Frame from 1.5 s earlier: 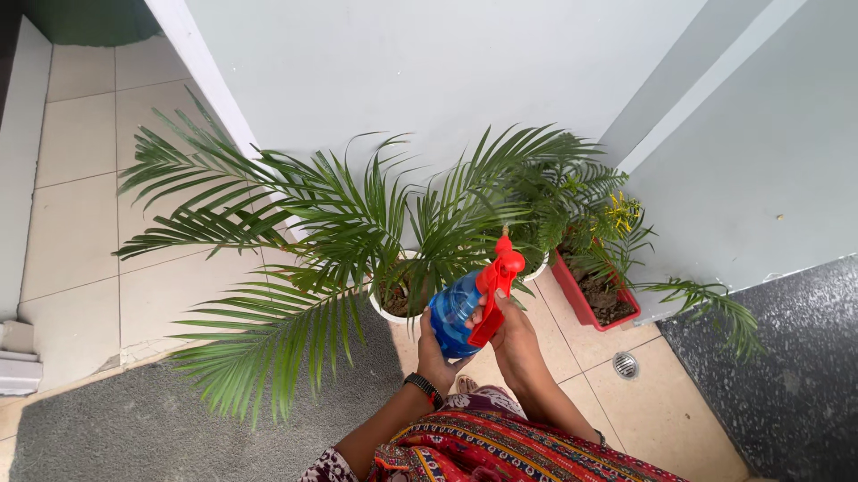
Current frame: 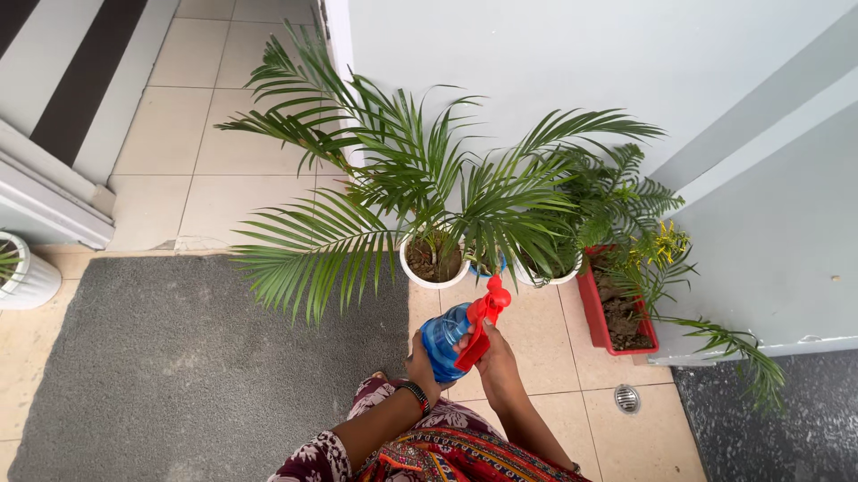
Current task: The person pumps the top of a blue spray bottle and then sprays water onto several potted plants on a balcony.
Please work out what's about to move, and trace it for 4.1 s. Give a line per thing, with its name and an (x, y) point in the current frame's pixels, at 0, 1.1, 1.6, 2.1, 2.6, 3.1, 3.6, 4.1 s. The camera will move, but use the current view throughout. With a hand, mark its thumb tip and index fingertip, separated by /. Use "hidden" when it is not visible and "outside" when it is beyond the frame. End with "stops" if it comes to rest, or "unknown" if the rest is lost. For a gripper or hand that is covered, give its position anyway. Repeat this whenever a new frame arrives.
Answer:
blue spray bottle with red pump top: (457, 335) (376, 305) (377, 303) (374, 301) (384, 304) (384, 306) (386, 310) (382, 316)
left hand: (415, 329)/(429, 345) (345, 306)/(379, 313) (343, 300)/(372, 312) (343, 302)/(369, 316) (354, 302)/(374, 317) (352, 304)/(377, 316) (353, 307)/(375, 323) (352, 313)/(372, 329)
right hand: (491, 322)/(471, 330) (390, 301)/(375, 314) (396, 297)/(377, 309) (387, 286)/(371, 303) (400, 288)/(384, 301) (406, 295)/(386, 309) (406, 298)/(386, 311) (400, 304)/(382, 318)

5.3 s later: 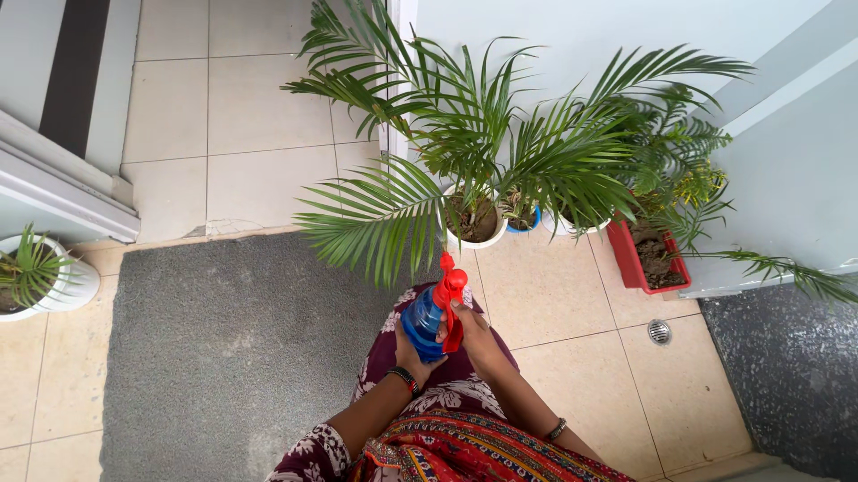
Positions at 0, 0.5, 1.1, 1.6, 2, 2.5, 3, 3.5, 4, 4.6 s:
blue spray bottle with red pump top: (433, 316) (400, 336) (412, 338) (435, 330) (444, 324) (428, 341) (424, 354) (447, 342) (461, 291) (462, 266)
left hand: (395, 319)/(419, 326) (364, 348)/(390, 353) (377, 356)/(409, 357) (398, 338)/(427, 342) (406, 328)/(431, 337) (388, 359)/(421, 358) (393, 373)/(425, 369) (412, 348)/(436, 356) (418, 295)/(445, 311) (425, 278)/(466, 286)
right hand: (456, 301)/(442, 319) (410, 324)/(402, 344) (413, 327)/(411, 345) (442, 307)/(435, 326) (454, 299)/(445, 317) (429, 316)/(429, 338) (419, 329)/(419, 348) (455, 307)/(449, 326) (490, 267)/(477, 288) (481, 243)/(478, 265)

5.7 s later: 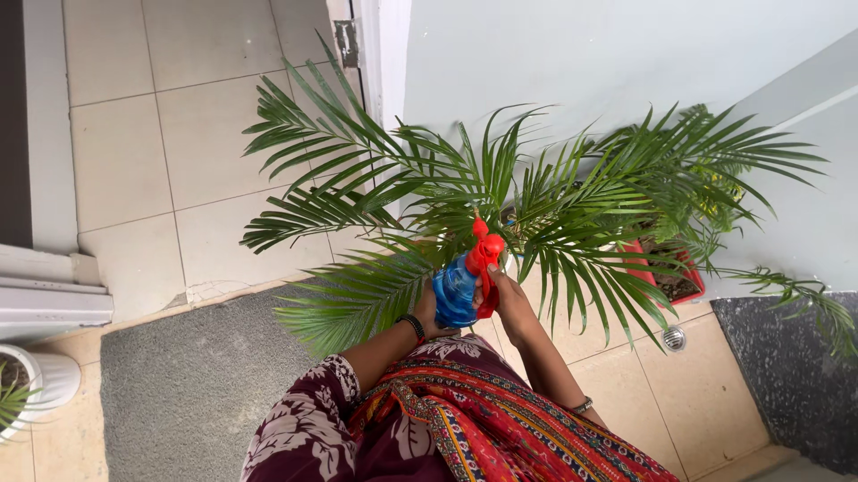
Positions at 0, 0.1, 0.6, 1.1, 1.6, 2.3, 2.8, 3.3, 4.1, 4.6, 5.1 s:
blue spray bottle with red pump top: (464, 283) (461, 284) (463, 290) (494, 297) (573, 259) (574, 262) (563, 270) (546, 298) (553, 288) (536, 302) (484, 339)
left hand: (426, 272)/(452, 289) (425, 274)/(453, 290) (424, 280)/(446, 300) (454, 276)/(474, 298) (510, 250)/(531, 267) (519, 261)/(534, 269) (510, 271)/(522, 281) (493, 293)/(503, 306) (501, 293)/(503, 301) (485, 294)/(502, 304) (425, 338)/(463, 318)
right hand: (495, 267)/(478, 285) (493, 268)/(476, 288) (494, 282)/(475, 299) (545, 295)/(512, 306) (648, 246)/(612, 254) (644, 254)/(610, 264) (627, 262)/(597, 273) (602, 287)/(578, 295) (612, 267)/(585, 278) (590, 303)/(578, 318) (540, 393)/(526, 384)

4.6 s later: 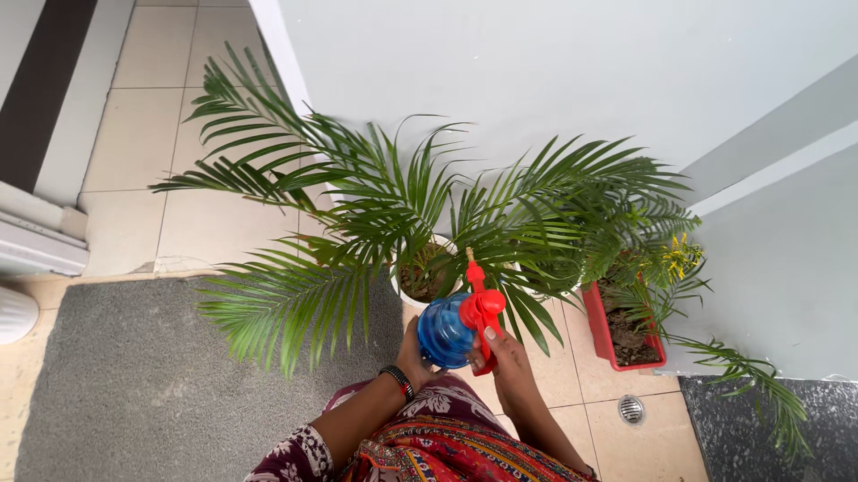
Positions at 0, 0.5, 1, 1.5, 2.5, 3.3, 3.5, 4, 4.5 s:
blue spray bottle with red pump top: (456, 325) (370, 354) outside outside outside (42, 471) (99, 443) (158, 404) (174, 393)
left hand: (415, 312)/(438, 326) (324, 346)/(376, 333) outside/(254, 438) outside outside outside/(87, 440) (90, 463)/(141, 409) (157, 422)/(195, 382) (176, 413)/(206, 376)
right hand: (490, 330)/(479, 345) (385, 413)/(383, 402) outside outside outside (11, 468)/outside (42, 443)/(67, 458) (108, 401)/(128, 417) (120, 393)/(146, 405)

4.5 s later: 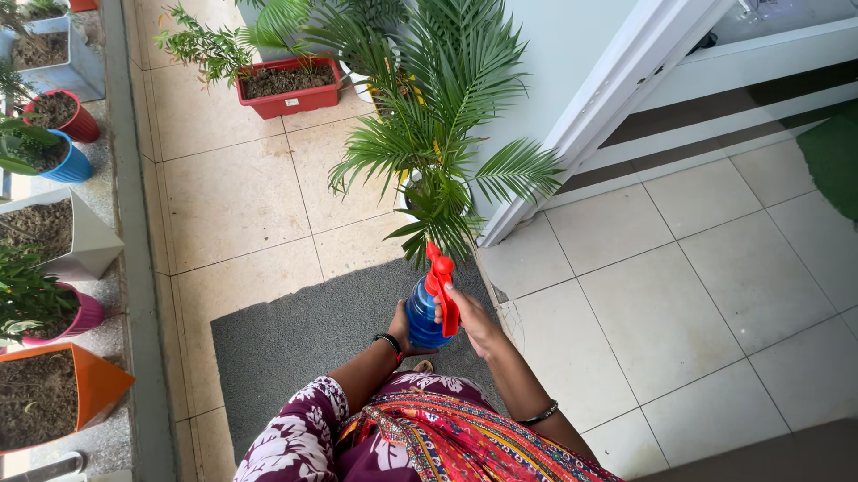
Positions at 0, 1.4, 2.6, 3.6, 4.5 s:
blue spray bottle with red pump top: (430, 307) (476, 318) (512, 309) (507, 304) (508, 300)
left hand: (401, 298)/(431, 312) (439, 309)/(458, 326) (473, 299)/(467, 319) (473, 294)/(462, 317) (473, 289)/(462, 312)
right hand: (450, 286)/(435, 304) (505, 306)/(487, 317) (549, 299)/(527, 305) (540, 285)/(521, 293) (540, 282)/(522, 291)

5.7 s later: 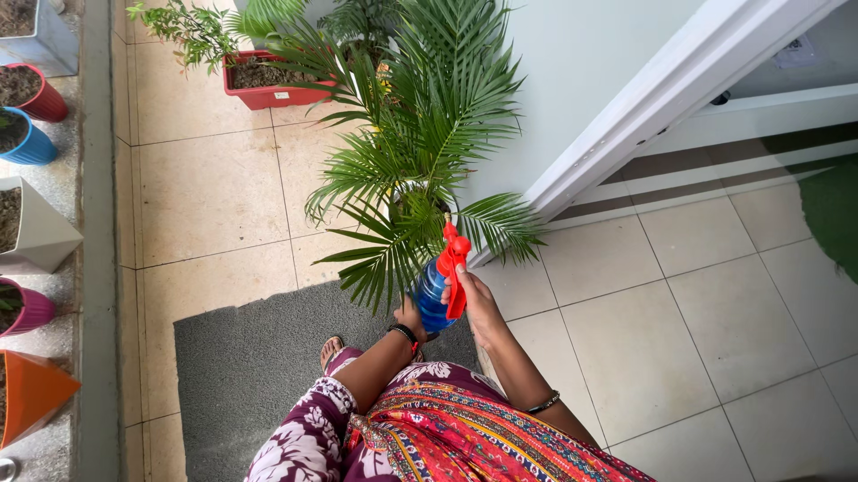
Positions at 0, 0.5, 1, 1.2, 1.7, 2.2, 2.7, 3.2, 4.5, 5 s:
blue spray bottle with red pump top: (440, 285) (441, 269) (430, 256) (433, 250) (438, 253) (450, 260) (463, 270) (464, 266) (455, 263) (449, 265)
left hand: (399, 288)/(420, 292) (403, 273)/(419, 281) (396, 255)/(416, 270) (400, 247)/(421, 264) (408, 249)/(435, 264) (409, 264)/(415, 283) (424, 269)/(452, 276) (425, 265)/(434, 280) (416, 265)/(441, 270) (412, 268)/(442, 266)
right hand: (463, 269)/(445, 282) (479, 253)/(461, 266) (466, 236)/(444, 248) (466, 234)/(445, 246) (471, 239)/(448, 248) (483, 241)/(461, 255) (502, 260)/(479, 272) (511, 260)/(484, 270) (494, 256)/(473, 268) (487, 256)/(467, 271)

